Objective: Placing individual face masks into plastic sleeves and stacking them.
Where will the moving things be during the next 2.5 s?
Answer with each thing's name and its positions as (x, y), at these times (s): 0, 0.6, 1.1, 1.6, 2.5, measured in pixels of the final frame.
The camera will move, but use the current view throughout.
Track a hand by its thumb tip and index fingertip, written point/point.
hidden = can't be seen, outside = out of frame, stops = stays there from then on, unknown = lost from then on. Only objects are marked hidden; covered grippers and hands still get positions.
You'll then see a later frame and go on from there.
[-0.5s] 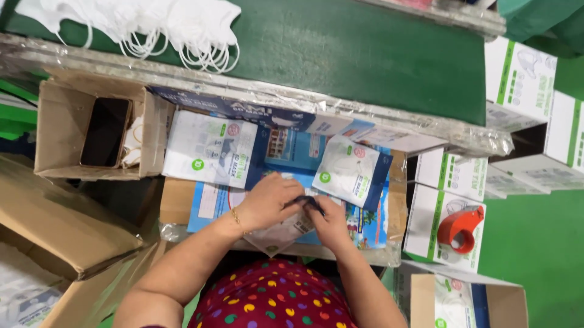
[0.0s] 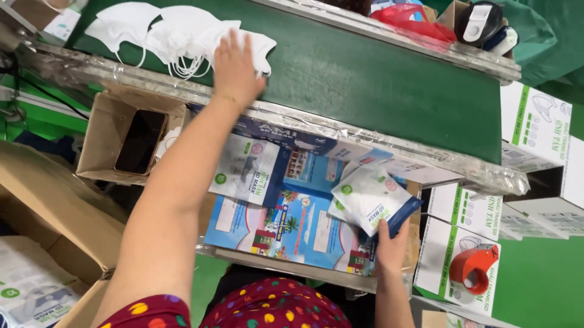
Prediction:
bunch of white face masks: (246, 51) (312, 201) (313, 226) (300, 218) (318, 220)
white and navy plastic mask sleeve: (241, 169) (241, 169) (241, 169) (232, 158) (289, 192)
left hand: (261, 77)/(250, 34) (297, 214)/(302, 179) (289, 205)/(303, 179) (267, 171)/(268, 162) (303, 204)/(303, 187)
right hand: (384, 220)/(398, 210) (322, 222)/(332, 195) (324, 231)/(323, 218) (315, 234)/(312, 215) (309, 229)/(307, 220)

